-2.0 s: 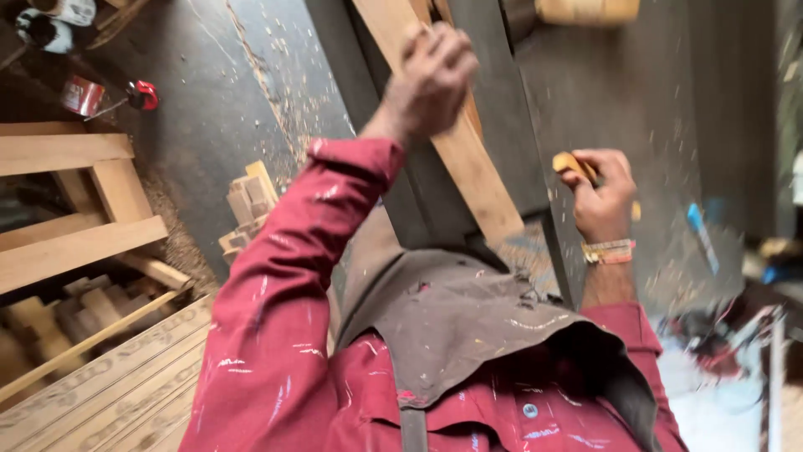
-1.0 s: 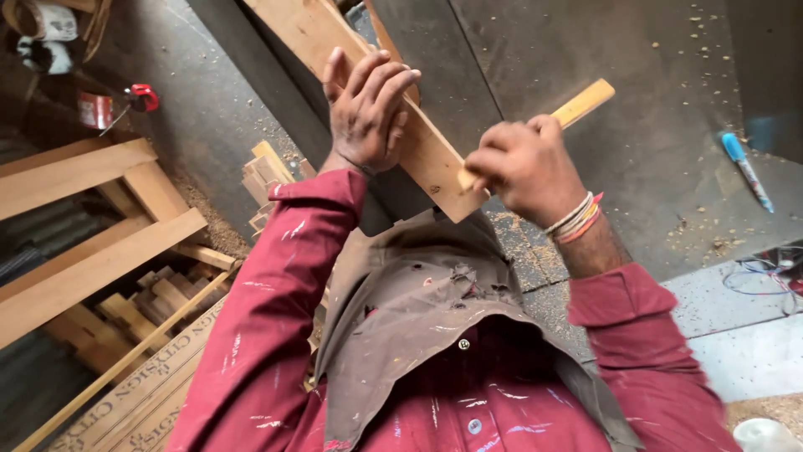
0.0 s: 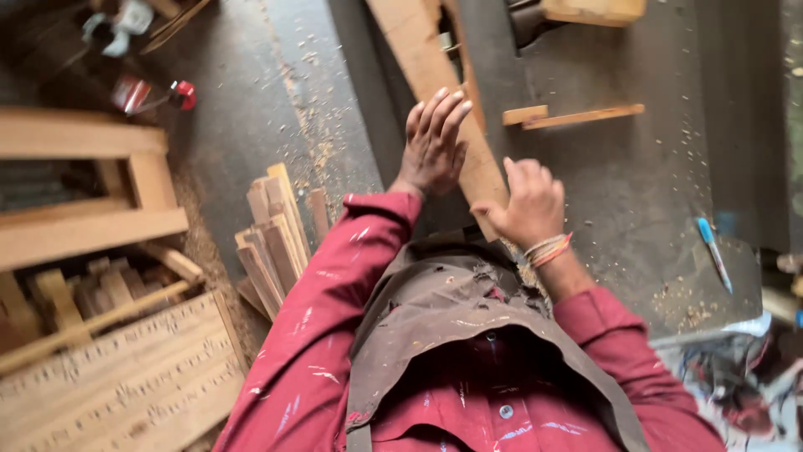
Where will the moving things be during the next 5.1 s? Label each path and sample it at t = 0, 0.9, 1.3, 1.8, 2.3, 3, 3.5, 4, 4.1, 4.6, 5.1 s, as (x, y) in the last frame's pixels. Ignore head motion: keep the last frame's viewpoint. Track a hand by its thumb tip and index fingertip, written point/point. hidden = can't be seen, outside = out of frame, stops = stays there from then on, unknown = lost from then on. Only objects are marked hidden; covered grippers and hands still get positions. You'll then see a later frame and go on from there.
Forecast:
pale knotted wooden plank: (442, 107) (259, 331) (216, 381) (252, 359) (246, 341) (242, 335) stops
thin reddish-brown wooden strip: hidden (352, 278) (352, 278) (352, 278) (352, 278) (365, 256) hidden hidden hidden (279, 300) hidden
tan wooden plank: hidden (255, 375) (255, 375) (255, 375) (255, 375) (255, 375) (255, 375) (256, 371) (256, 370) (293, 305) (322, 303)
left hand: (463, 145)/(470, 103) (364, 394)/(332, 365) (334, 432)/(307, 419) (316, 374)/(303, 366) (281, 327)/(271, 328) (289, 326)/(270, 332) (286, 328)/(263, 332) unknown
right hand: (474, 207)/(507, 160) (375, 263)/(373, 264) (310, 317)/(317, 323) (315, 305)/(320, 291) (312, 316)/(332, 312) (340, 279)/(342, 277) (349, 296)/(351, 292) (348, 291)/(350, 287) (346, 294)/(347, 291) (295, 326)/(305, 315) (335, 315)/(338, 304)

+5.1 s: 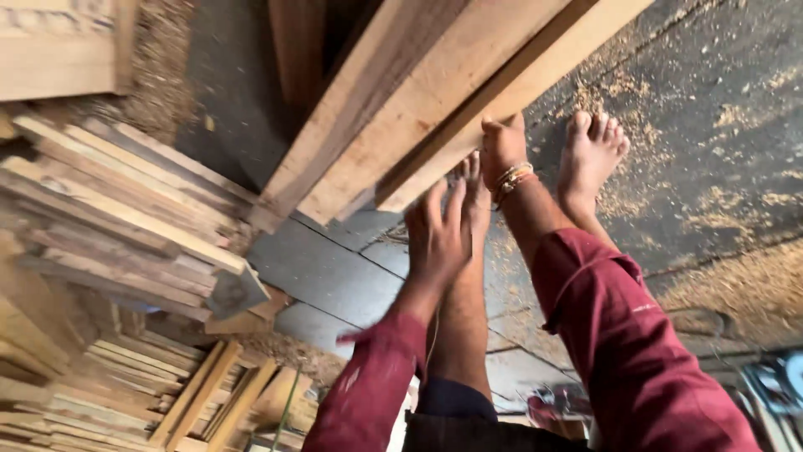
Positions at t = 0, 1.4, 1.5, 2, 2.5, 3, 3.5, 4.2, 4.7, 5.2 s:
left hand: (468, 215)/(458, 183) outside outside unknown
right hand: (481, 122)/(495, 107) outside outside outside outside outside outside outside outside outside

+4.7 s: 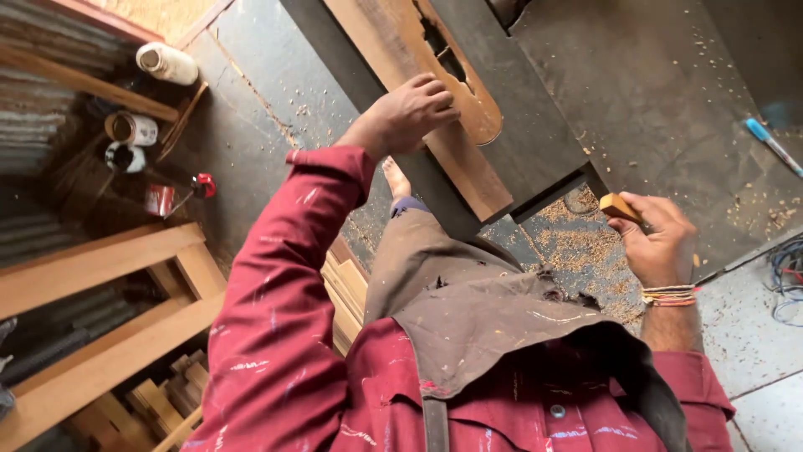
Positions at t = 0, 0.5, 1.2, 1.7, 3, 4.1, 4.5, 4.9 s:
wooden marking gauge: (642, 223) (627, 214) (573, 108) (573, 121) outside outside outside (468, 73)
brown streaked wooden plank: (414, 88) (455, 63) (462, 44) (464, 51) (395, 71) (388, 61) (379, 55) (382, 49)
left hand: (423, 145)/(458, 114) (497, 89)/(497, 63) (490, 85)/(492, 62) (488, 93)/(495, 72) (450, 136)/(452, 116) (442, 91)/(443, 83) (443, 97)/(437, 95) (434, 147)/(470, 112)
right hand: (611, 215)/(622, 192) (601, 213)/(610, 189) (535, 146)/(521, 137) (535, 157)/(517, 147) (401, 24)/(392, 0) (364, 0)/outside outside (465, 79)/(457, 48)

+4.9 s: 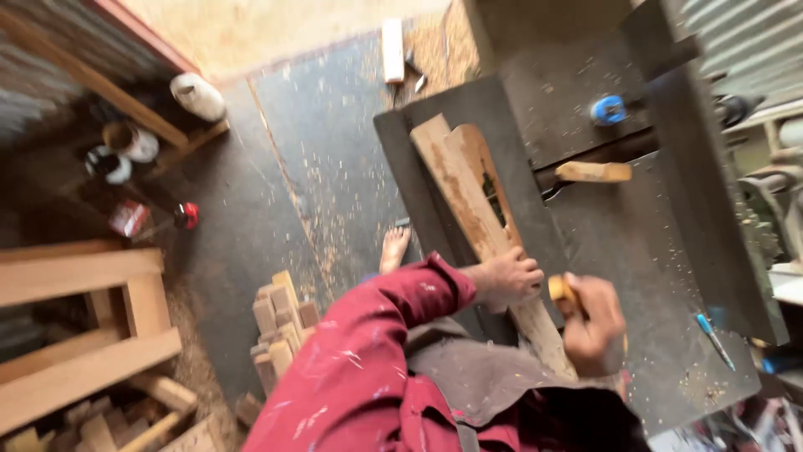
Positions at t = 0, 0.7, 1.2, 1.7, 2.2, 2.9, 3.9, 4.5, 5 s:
wooden marking gauge: (583, 308) (677, 416) (631, 381) (555, 168) (488, 80) (667, 266) (617, 259) (622, 313) (620, 360)
brown streaked wooden plank: (492, 245) (588, 186) (503, 236) (490, 239) (481, 211) (494, 211) (520, 235) (510, 238) (490, 343)
left hand: (497, 312)/(534, 292) (586, 214)/(610, 217) (498, 253)/(491, 271) (528, 255)/(515, 247) (529, 256)/(516, 250) (514, 204)/(516, 197) (559, 265)/(570, 243) (541, 294)/(539, 262) outside/(437, 419)
right hand: (567, 299)/(570, 279) (598, 374)/(648, 341) (575, 353)/(578, 340) (513, 187)/(514, 169) (455, 120)/(450, 112) (613, 261)/(623, 247) (575, 278)/(571, 267) (535, 346)/(565, 307) (526, 441)/(518, 424)

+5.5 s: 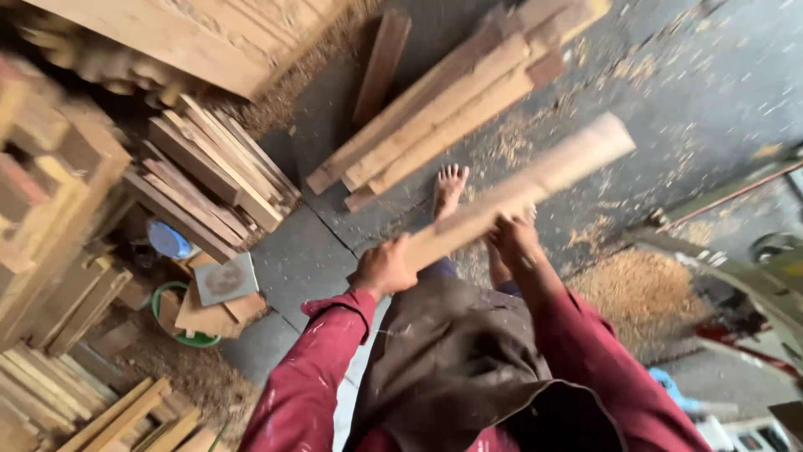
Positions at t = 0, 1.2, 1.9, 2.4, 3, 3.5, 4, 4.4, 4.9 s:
wooden marking gauge: outside outside outside outside outside outside outside (758, 364) (761, 345)
brown streaked wooden plank: (514, 195) (445, 73) hidden hidden hidden hidden hidden hidden hidden
left hand: (413, 270)/(412, 238) (367, 225)/(368, 221) (770, 85)/(774, 81) outside outside outside outside (774, 269)/outside outside
right hand: (507, 212)/(500, 218) (511, 233)/(516, 233) (740, 303)/(757, 299) (731, 256)/(746, 261) (701, 237)/(710, 240) (717, 261)/(727, 266) (785, 323)/outside (755, 332)/(781, 334) (768, 337)/(769, 326)

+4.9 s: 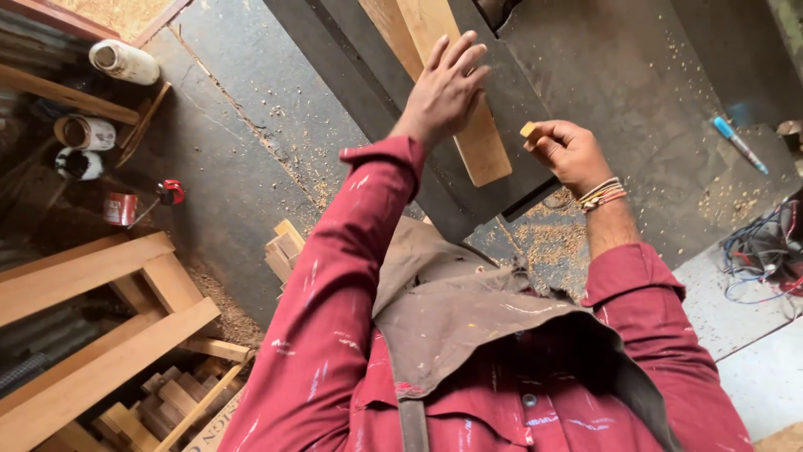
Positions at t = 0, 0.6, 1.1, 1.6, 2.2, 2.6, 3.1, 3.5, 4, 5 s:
wooden marking gauge: (552, 141) (561, 126) (552, 77) (581, 147) outside outside (665, 226) (634, 206) (553, 193) outside
yellowish wooden plank: (454, 75) (465, 87) (470, 88) (441, 76) (440, 79) (436, 76) (556, 88) outside (431, 71) (390, 54)
left hand: (481, 93)/(486, 71) (485, 95)/(487, 82) (480, 88)/(487, 71) (492, 159)/(500, 135) (492, 134)/(482, 129) (478, 138)/(479, 124) (547, 137)/(586, 80) outside (454, 104)/(439, 122) (457, 88)/(449, 93)
right hand: (541, 137)/(533, 130) (521, 158)/(514, 148) (498, 108)/(495, 94) (543, 140)/(547, 116) (442, 19)/(434, 6) outside (608, 204)/(644, 165) (553, 182)/(624, 126) (531, 200)/(546, 170) outside

